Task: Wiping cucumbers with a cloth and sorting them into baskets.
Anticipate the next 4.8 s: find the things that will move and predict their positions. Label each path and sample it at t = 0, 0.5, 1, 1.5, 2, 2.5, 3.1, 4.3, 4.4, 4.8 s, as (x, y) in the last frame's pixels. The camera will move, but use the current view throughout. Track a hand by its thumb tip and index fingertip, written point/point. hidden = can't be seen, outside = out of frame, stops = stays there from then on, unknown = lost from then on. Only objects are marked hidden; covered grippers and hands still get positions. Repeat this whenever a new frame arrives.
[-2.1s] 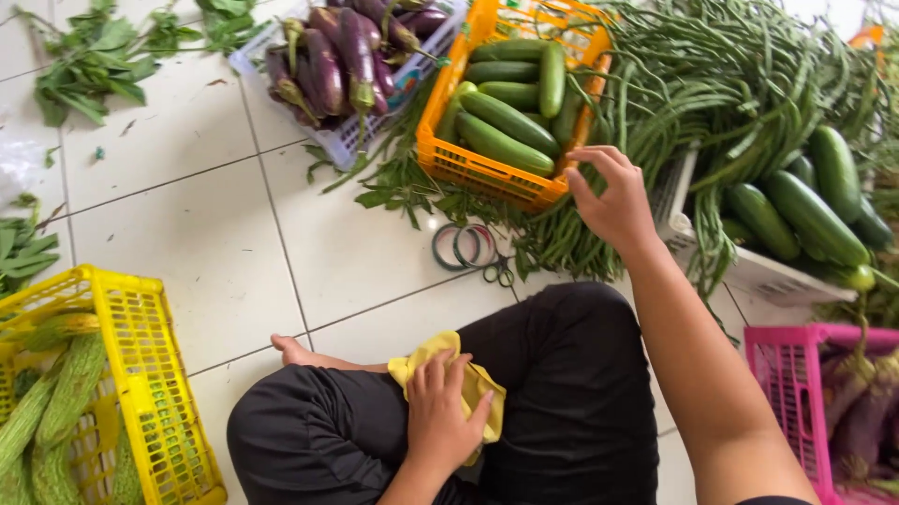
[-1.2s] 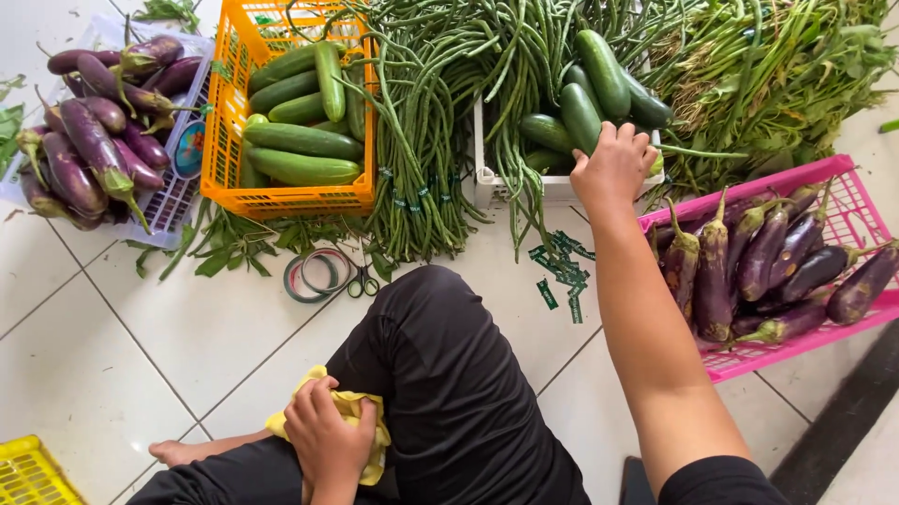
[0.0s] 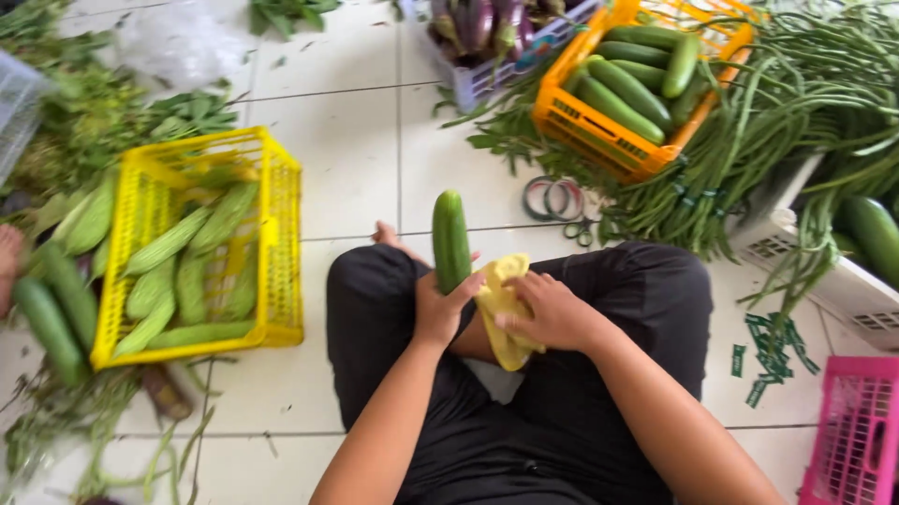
green cucumber: (451, 250) (432, 284) (489, 285) (501, 302) (496, 317) (501, 321) (507, 326) (504, 330) (500, 330) (491, 329)
yellow cloth: (506, 309) (504, 243) (538, 251) (567, 254) (516, 310) (487, 305) (520, 315) (535, 300) (529, 306) (518, 312)
left hand: (484, 277)/(477, 265) (455, 299)/(448, 294) (501, 314)/(481, 287) (499, 330)/(486, 300) (507, 344)/(499, 303) (505, 342)/(502, 319) (506, 352)/(503, 337) (524, 363)/(501, 315) (523, 358)/(502, 315) (515, 348)/(498, 310)
right hand: (514, 324)/(510, 288) (546, 255)/(538, 250) (561, 249)/(554, 255) (585, 258)/(571, 265) (516, 276)/(524, 290) (464, 319)/(456, 305) (560, 265)/(554, 298) (570, 246)/(544, 261) (560, 250)/(535, 265) (540, 256)/(525, 269)

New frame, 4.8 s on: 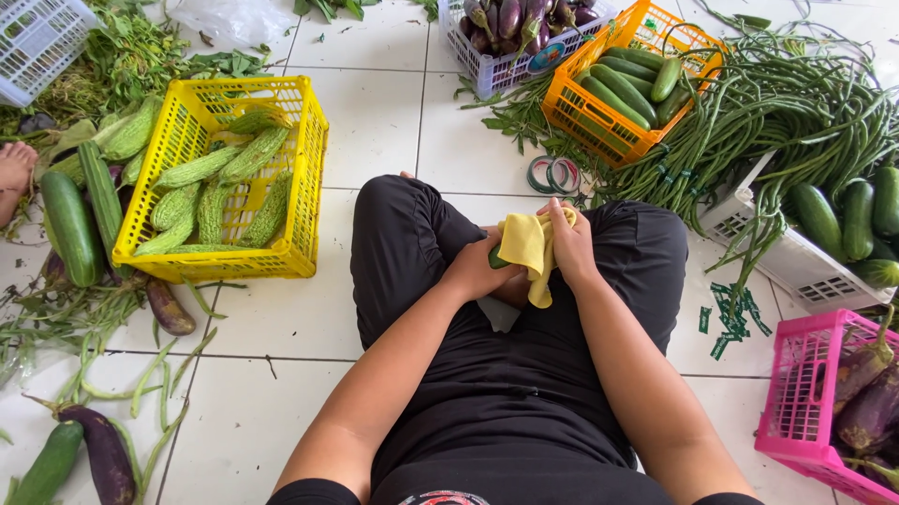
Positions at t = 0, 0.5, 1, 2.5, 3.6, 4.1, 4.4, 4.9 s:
green cucumber: (507, 252) (505, 254) (503, 255) (498, 210) (516, 240) (539, 259) (521, 251) (526, 251)
yellow cloth: (528, 248) (501, 233) (532, 252) (602, 209) (535, 251) (574, 228) (554, 222) (559, 222)
left hand: (528, 265)/(511, 246) (512, 267)/(496, 248) (519, 268)/(512, 247) (478, 202)/(465, 200) (532, 262)/(510, 200) (539, 303)/(524, 270) (522, 273)/(517, 263) (524, 279)/(519, 251)
right hand: (552, 198)/(538, 212) (502, 228)/(492, 212) (557, 197)/(549, 220) (585, 199)/(571, 198) (534, 238)/(528, 218) (604, 216)/(597, 211) (568, 215)/(575, 201) (551, 227)/(566, 196)

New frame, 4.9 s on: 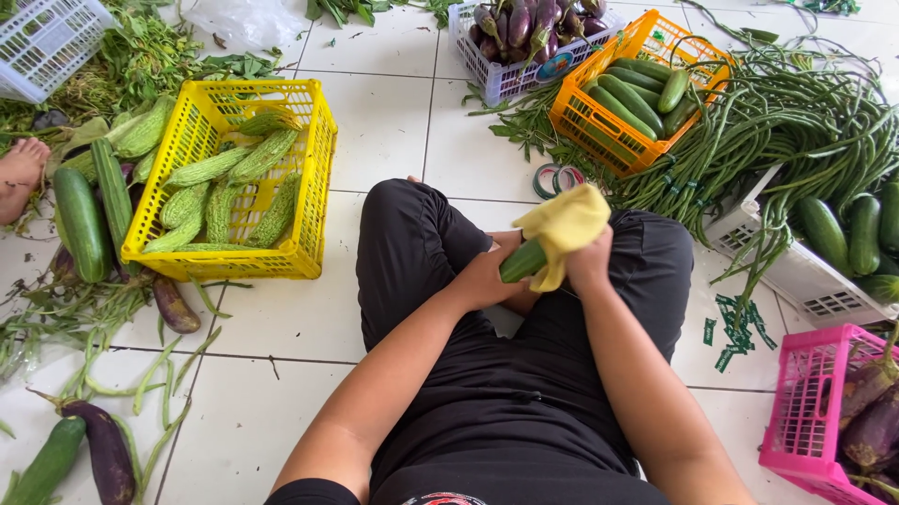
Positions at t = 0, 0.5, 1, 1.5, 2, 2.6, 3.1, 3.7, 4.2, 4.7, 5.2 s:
green cucumber: (532, 255) (530, 246) (527, 237) (529, 251) (514, 222) (540, 249) (504, 250) (529, 242) (510, 215) (546, 226) (536, 266)
yellow cloth: (565, 227) (522, 222) (556, 216) (562, 224) (573, 216) (555, 231) (539, 218) (560, 220) (526, 250) (543, 244) (536, 251)
left hand: (530, 283)/(525, 255) (512, 268)/(512, 243) (523, 265)/(515, 240) (528, 274)/(525, 252) (517, 253)/(504, 240) (536, 279)/(525, 262) (510, 264)/(511, 244) (529, 263)/(520, 238) (508, 230)/(504, 218) (528, 262)/(515, 238) (528, 280)/(539, 288)
right hand: (557, 232)/(573, 201) (508, 257)/(525, 205) (556, 226)/(557, 208) (549, 227)/(560, 219) (548, 228)/(556, 218) (563, 220)/(566, 209) (517, 235)/(518, 205) (572, 212)/(565, 209) (524, 247)/(512, 230) (562, 225)/(558, 216) (598, 216)/(568, 229)

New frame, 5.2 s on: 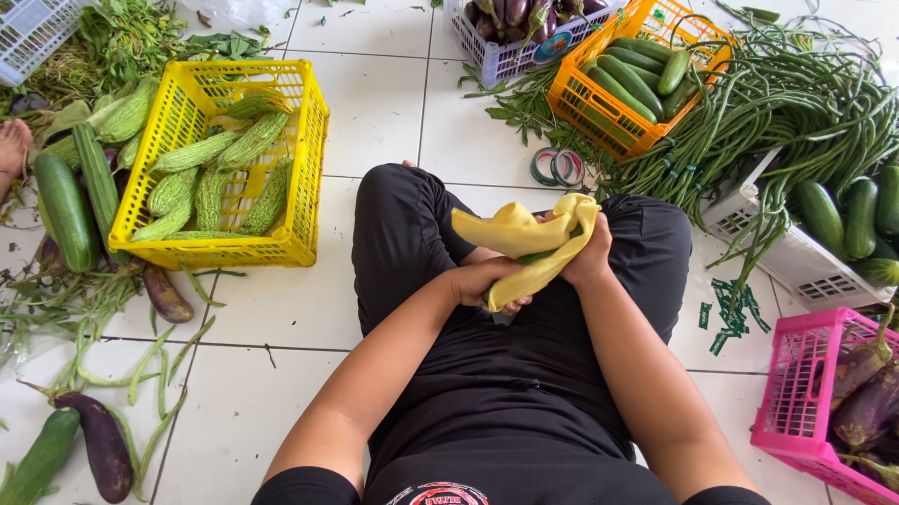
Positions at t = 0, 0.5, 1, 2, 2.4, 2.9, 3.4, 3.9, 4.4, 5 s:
green cucumber: (534, 257) (531, 254) (527, 236) (526, 249) (525, 234) (500, 245) (516, 248) hidden hidden hidden
yellow cloth: (534, 241) (532, 233) (534, 216) (519, 222) (540, 209) (518, 192) (540, 216) (511, 234) (514, 226) (499, 202)
left hand: (526, 271)/(537, 279) (542, 280)/(522, 253) (517, 257)/(508, 231) (537, 273)/(525, 262) (531, 257)/(516, 242) (523, 254)/(513, 213) (526, 269)/(519, 227) (512, 271)/(507, 243) (485, 283)/(482, 253) (447, 326)/(445, 292)
right hand: (598, 206)/(567, 219) (567, 202)/(568, 211) (568, 196)/(563, 203) (566, 194)/(558, 203) (569, 195)/(562, 192) (505, 228)/(513, 188) (550, 207)/(551, 199) (496, 230)/(503, 202) (495, 231)/(508, 225) (472, 251)/(466, 232)

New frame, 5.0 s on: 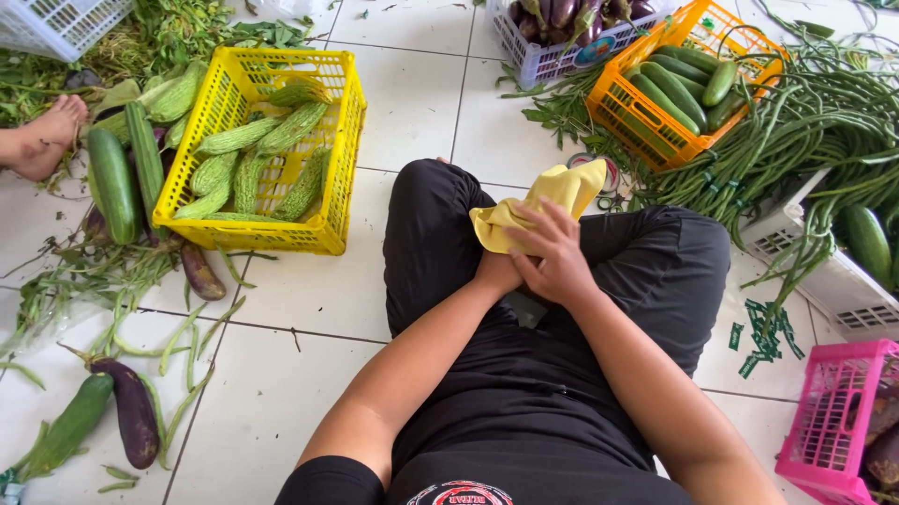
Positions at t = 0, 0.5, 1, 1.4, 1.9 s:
green cucumber: hidden hidden hidden (570, 226) (530, 204)
yellow cloth: (541, 203) (557, 216) (574, 224) (662, 213) (627, 191)
left hand: (474, 323)/(474, 289) (545, 277)/(538, 240) (564, 271)/(554, 231) (557, 264)/(547, 223) (545, 233)/(515, 207)
right hand: (509, 250)/(504, 230) (584, 209)/(602, 187) (628, 193)/(617, 197) (726, 208)/(726, 207) (658, 199)/(691, 187)

